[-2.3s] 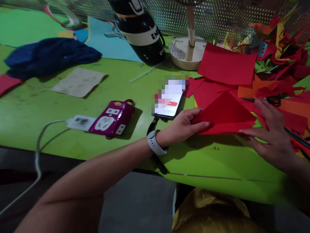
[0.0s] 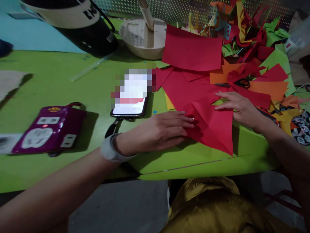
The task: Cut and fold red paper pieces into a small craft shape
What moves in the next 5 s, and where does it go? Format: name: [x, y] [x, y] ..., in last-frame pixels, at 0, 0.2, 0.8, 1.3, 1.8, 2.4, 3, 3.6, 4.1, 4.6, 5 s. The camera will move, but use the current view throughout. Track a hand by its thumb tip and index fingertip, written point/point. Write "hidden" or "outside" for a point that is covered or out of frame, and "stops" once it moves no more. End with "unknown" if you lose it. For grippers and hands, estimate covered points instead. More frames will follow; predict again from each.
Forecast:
folded red paper triangle: [213, 126] [207, 123] [205, 122] [192, 116] [195, 114] [197, 118] [198, 119] [198, 116] [199, 116] [203, 118] [201, 118]
left hand: [184, 139]/[193, 141] [183, 138]/[192, 138] [179, 132]/[190, 131] [189, 140]/[192, 100] [182, 119]/[187, 105] [188, 122]/[190, 117] [192, 126]/[190, 130] [189, 141]/[207, 134] [201, 162]/[209, 130] stops
right hand: [225, 109]/[213, 110] [226, 111]/[213, 113] [224, 118]/[214, 120] [206, 118]/[202, 122] [216, 122]/[211, 120] [215, 126]/[208, 128] [210, 126]/[211, 129] [212, 124]/[214, 127] [212, 124]/[215, 126] [224, 118]/[225, 115] [206, 155]/[204, 123]

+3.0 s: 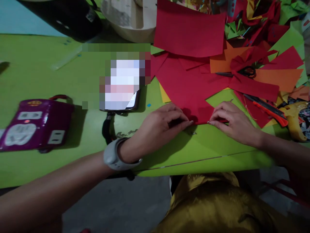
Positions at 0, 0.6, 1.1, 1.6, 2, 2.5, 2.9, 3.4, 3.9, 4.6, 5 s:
left hand: [190, 121]/[189, 125] [188, 137]/[207, 129] [200, 158]/[209, 125] [200, 159]/[207, 125] [199, 158]/[208, 125] [178, 162]/[188, 127] [174, 136]/[184, 125] [173, 123]/[186, 122] [181, 115]/[188, 113] [202, 147]/[204, 119] [202, 151]/[204, 119]
right hand: [210, 120]/[211, 123] [212, 118]/[214, 121] [212, 118]/[215, 120] [225, 111]/[227, 109] [206, 151]/[204, 117] [222, 146]/[219, 115] [219, 124]/[210, 119] [213, 122]/[211, 122] [209, 114]/[210, 117] [205, 115]/[212, 114] [218, 109]/[226, 110]

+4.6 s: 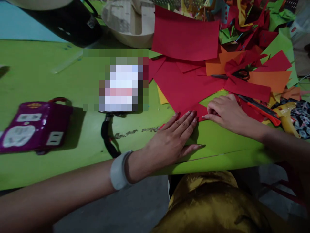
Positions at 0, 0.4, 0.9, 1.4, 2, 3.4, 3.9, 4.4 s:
folded red paper triangle: [196, 112] [198, 113] [195, 111] [192, 114] [192, 107] [199, 107] [200, 109] [200, 106]
left hand: [198, 147]/[200, 119] [199, 151]/[201, 119] [198, 151]/[199, 121] [179, 156]/[181, 122] [196, 117]/[194, 119] [198, 110]/[193, 113] [200, 113]/[197, 107] [201, 113]/[194, 111]
right hand: [202, 116]/[209, 115] [214, 109]/[222, 111] [198, 149]/[195, 115] [214, 132]/[209, 114] [208, 124]/[210, 128] [212, 109]/[209, 92] [210, 114]/[206, 93] [214, 109]/[212, 88]

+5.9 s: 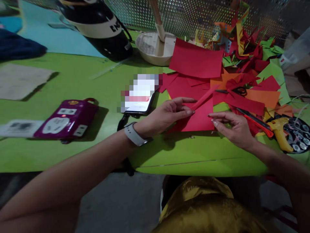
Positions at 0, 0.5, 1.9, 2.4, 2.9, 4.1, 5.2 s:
folded red paper triangle: [200, 116] [196, 118] [199, 116] [199, 118] [196, 119] [195, 124] [198, 123]
black-handled scissors: [235, 91] [235, 91] [239, 93] [250, 97] [230, 113] [217, 110] [217, 110]
thin red paper strip: hidden hidden hidden hidden hidden [259, 45] [215, 70]
left hand: [196, 114]/[196, 103] [194, 115]/[193, 110] [192, 116]/[194, 110] [194, 116]/[194, 113] [194, 116]/[193, 115] [190, 119]/[194, 120] [196, 86]/[184, 68]
right hand: [212, 122]/[207, 118] [259, 108]/[255, 103] [246, 96]/[244, 92] [254, 103]/[253, 99] [234, 119]/[233, 115] [259, 49]/[253, 51] [228, 61]/[230, 64]

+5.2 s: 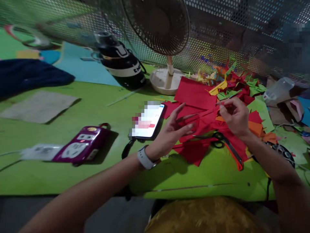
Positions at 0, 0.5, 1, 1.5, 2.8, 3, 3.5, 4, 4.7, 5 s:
folded red paper triangle: [195, 149] [195, 149] [195, 149] [195, 149] [196, 149] [196, 149] [189, 153] [188, 155] [189, 152] [189, 150]
thin red paper strip: [211, 110] [198, 121] [194, 119] [194, 123] hidden hidden hidden hidden hidden hidden
left hand: [195, 125]/[187, 104] [193, 129]/[194, 118] [190, 122]/[188, 123] [186, 118]/[179, 130] [190, 140]/[192, 136] [182, 144]/[190, 141] [180, 146]/[182, 146] [174, 151]/[179, 153] [179, 147]/[180, 144] [179, 146]/[179, 146]
right hand: [220, 105]/[222, 106] [207, 124]/[200, 121] [208, 124]/[203, 120] [208, 128]/[204, 124] [232, 115]/[232, 101] [206, 140]/[203, 136] [196, 144]/[197, 143] [200, 147]/[196, 148] [206, 146]/[200, 144] [225, 149]/[224, 143]

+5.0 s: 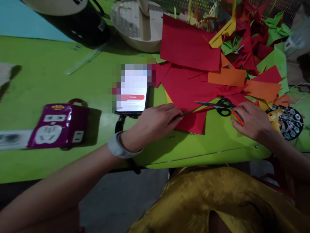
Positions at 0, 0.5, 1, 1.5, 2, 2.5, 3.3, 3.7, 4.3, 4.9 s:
folded red paper triangle: [193, 121] [187, 115] [193, 100] [192, 100] [202, 130] [195, 96] [193, 98] stops
black-handled scissors: [218, 106] [219, 106] [232, 111] [230, 109] [218, 103] [234, 103] [225, 122] [222, 122] stops
left hand: [181, 117]/[181, 118] [170, 112]/[172, 109] [181, 101]/[181, 102] [177, 100]/[182, 95] [185, 120]/[193, 122] [190, 102]/[185, 111] [188, 105]/[180, 111] [190, 106]/[182, 113] stops
right hand: [231, 117]/[230, 111] [224, 110]/[223, 105] [227, 120]/[234, 118] [231, 117]/[228, 119] [209, 120]/[212, 109] [233, 108]/[231, 112] [220, 129]/[224, 129] [217, 131]/[223, 130] [218, 131]/[224, 129] [217, 134]/[226, 129]

